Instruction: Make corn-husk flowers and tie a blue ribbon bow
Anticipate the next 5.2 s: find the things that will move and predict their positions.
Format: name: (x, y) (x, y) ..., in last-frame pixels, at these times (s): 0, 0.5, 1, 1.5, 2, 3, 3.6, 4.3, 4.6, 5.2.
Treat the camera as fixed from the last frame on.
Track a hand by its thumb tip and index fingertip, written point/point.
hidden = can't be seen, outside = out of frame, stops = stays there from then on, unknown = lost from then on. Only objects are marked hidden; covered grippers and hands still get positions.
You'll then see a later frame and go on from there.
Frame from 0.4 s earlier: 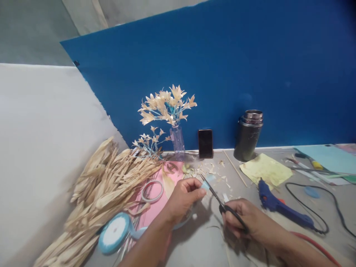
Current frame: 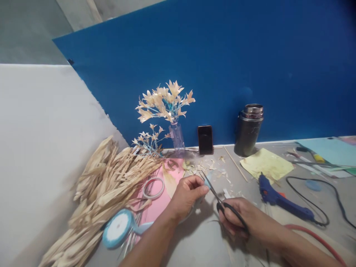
black-handled scissors: (220, 202) (223, 205) (222, 210) (222, 214) (220, 208) (219, 212) (228, 212) (233, 184) (232, 185) (244, 179)
long light blue ribbon: (205, 185) (205, 184) (201, 185) (202, 205) (197, 200) (194, 201) (196, 213) (218, 201) (221, 213) (208, 221)
left hand: (213, 188)/(202, 190) (210, 188)/(202, 182) (210, 194)/(202, 192) (217, 199)/(207, 201) (211, 194)/(201, 195) (209, 194)/(199, 195) (217, 207)/(207, 206) (225, 210)/(220, 207) (229, 224)/(228, 220) (224, 222)/(222, 219)
right hand: (218, 207)/(229, 227) (219, 210)/(232, 231) (231, 224)/(230, 238) (223, 227)/(228, 238) (235, 212)/(226, 237) (222, 214)/(229, 240) (241, 200)/(239, 220) (223, 200)/(224, 192) (222, 204)/(225, 194) (229, 191)/(235, 186)

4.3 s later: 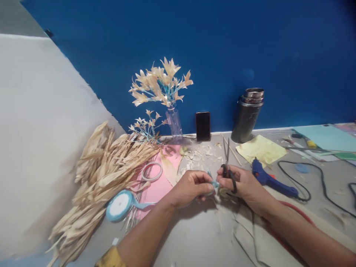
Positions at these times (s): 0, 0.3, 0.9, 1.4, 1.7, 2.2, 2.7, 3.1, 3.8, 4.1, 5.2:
black-handled scissors: (227, 166) (226, 167) (237, 162) (237, 160) (232, 165) (230, 171) (270, 145) (226, 178) (227, 171) (233, 168) (213, 187)
long light blue ribbon: (211, 182) (214, 191) (201, 198) (183, 195) (203, 182) (214, 187) (206, 171) (205, 180) (211, 183) (207, 179) (195, 162)
short light blue ribbon strip: hidden hidden (219, 184) (221, 187) (217, 192) (219, 212) stops
left hand: (218, 188)/(213, 187) (221, 200)/(220, 197) (216, 198)/(215, 196) (196, 161)/(201, 169) (207, 176)/(208, 175) (216, 185)/(218, 176) (200, 175)/(197, 181) (201, 171)/(199, 179) (206, 178)/(210, 183) (207, 172)/(217, 182) (196, 162)/(192, 171)
right hand: (216, 181)/(218, 174) (216, 184)/(218, 176) (223, 173)/(228, 168) (224, 171)/(230, 168) (219, 179)/(223, 174) (219, 180)/(224, 176) (248, 153)/(253, 153) (215, 196)/(217, 191) (214, 183)/(219, 179) (218, 177)/(224, 174) (216, 186)/(209, 205)

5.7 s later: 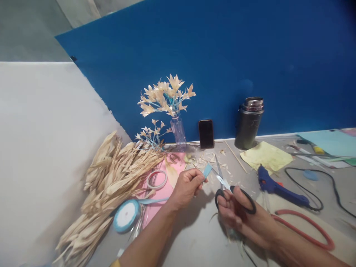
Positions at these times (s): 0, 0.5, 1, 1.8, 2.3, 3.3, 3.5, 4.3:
black-handled scissors: (228, 190) (224, 189) (236, 182) (221, 202) (221, 204) (276, 161) (244, 171) (237, 181)
long light blue ribbon: (206, 172) (204, 175) (190, 165) (194, 173) (195, 173) (218, 211) (210, 190) (193, 171)
left hand: (208, 175)/(205, 184) (203, 174)/(198, 184) (189, 166)/(184, 174) (195, 172)/(191, 181) (194, 172)/(193, 181) (217, 208)/(212, 214) (213, 191)/(208, 200) (193, 170)/(189, 180)
right hand: (232, 186)/(223, 208) (230, 185)/(223, 209) (244, 177)/(237, 198) (220, 213)/(225, 233) (218, 213)/(225, 234) (263, 160)/(259, 181) (233, 180)/(234, 181) (233, 192)/(234, 189)

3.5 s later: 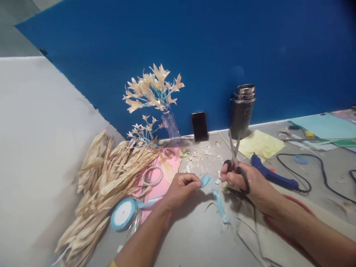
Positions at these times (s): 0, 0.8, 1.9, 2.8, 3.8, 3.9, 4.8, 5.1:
black-handled scissors: (235, 162) (229, 171) (230, 177) (262, 148) (253, 153) (239, 159) (232, 165) (233, 163)
light blue ribbon spool: (123, 214) (123, 214) (123, 214) (122, 209) (113, 223) stops
long light blue ribbon: (203, 182) (186, 164) (192, 191) (197, 179) (180, 195) stops
short light blue ribbon strip: hidden (211, 189) (213, 205) stops
left hand: (205, 183)/(201, 191) (185, 164)/(182, 173) (189, 189)/(189, 178) (131, 203)/(129, 193) (222, 166)/(221, 172) (222, 172)/(223, 179) (216, 185)/(225, 187) (220, 184)/(225, 188)
right hand: (223, 171)/(226, 172) (226, 182)/(227, 179) (222, 185)/(223, 184) (254, 155)/(259, 151) (237, 161)/(242, 158) (227, 169)/(233, 166) (227, 181)/(228, 179) (224, 175)/(229, 179)

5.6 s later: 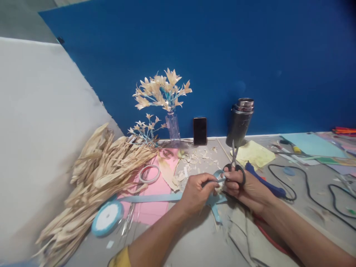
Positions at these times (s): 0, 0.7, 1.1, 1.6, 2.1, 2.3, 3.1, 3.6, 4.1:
black-handled scissors: (234, 164) (235, 168) (233, 168) (231, 171) (231, 167) (222, 179) (218, 183) (219, 183) (220, 180)
long light blue ribbon: (178, 197) (171, 201) (171, 203) (170, 203) (200, 181) (192, 178) (193, 177) (198, 179) (197, 181)
left hand: (218, 184)/(220, 186) (216, 175)/(220, 181) (222, 183)/(220, 189) (214, 172)/(219, 191) (211, 173)/(204, 177) (201, 165)/(196, 169) (201, 164)/(194, 169) (206, 169)/(201, 177) (208, 171)/(201, 178)
right hand: (223, 174)/(226, 173) (223, 174)/(227, 174) (221, 177)/(225, 176) (219, 179)/(225, 179) (223, 173)/(222, 181) (224, 180)/(216, 197) (220, 187)/(215, 205) (219, 184)/(215, 204) (223, 176)/(221, 197)

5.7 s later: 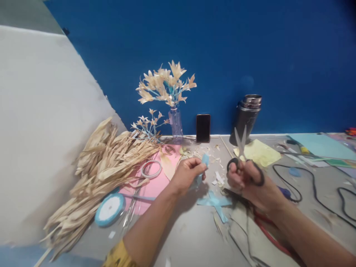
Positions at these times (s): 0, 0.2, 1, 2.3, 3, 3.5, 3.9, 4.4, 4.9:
black-handled scissors: (242, 156) (240, 161) (249, 159) (228, 181) (229, 183) (218, 180) (227, 178) (227, 169) (220, 164)
long light blue ribbon: (199, 177) (199, 179) (141, 173) (156, 169) stops
short light blue ribbon strip: hidden hidden (221, 176) (225, 186) (231, 191) (217, 182) (199, 160) (186, 154) (215, 183)
left hand: (211, 167)/(204, 173) (211, 170)/(205, 175) (143, 142)/(132, 132) (228, 186)/(225, 193) (235, 192)/(233, 194) (227, 184)/(227, 185) (208, 162)/(206, 165) (192, 155)/(187, 161) (217, 185)/(211, 192)
right hand: (248, 159)/(239, 171) (223, 174)/(224, 171) (232, 165)/(235, 163) (225, 200)/(226, 197) (239, 208)/(227, 198) (223, 202)/(217, 203) (231, 188)/(236, 193) (235, 172)/(242, 180) (215, 178)/(218, 185)

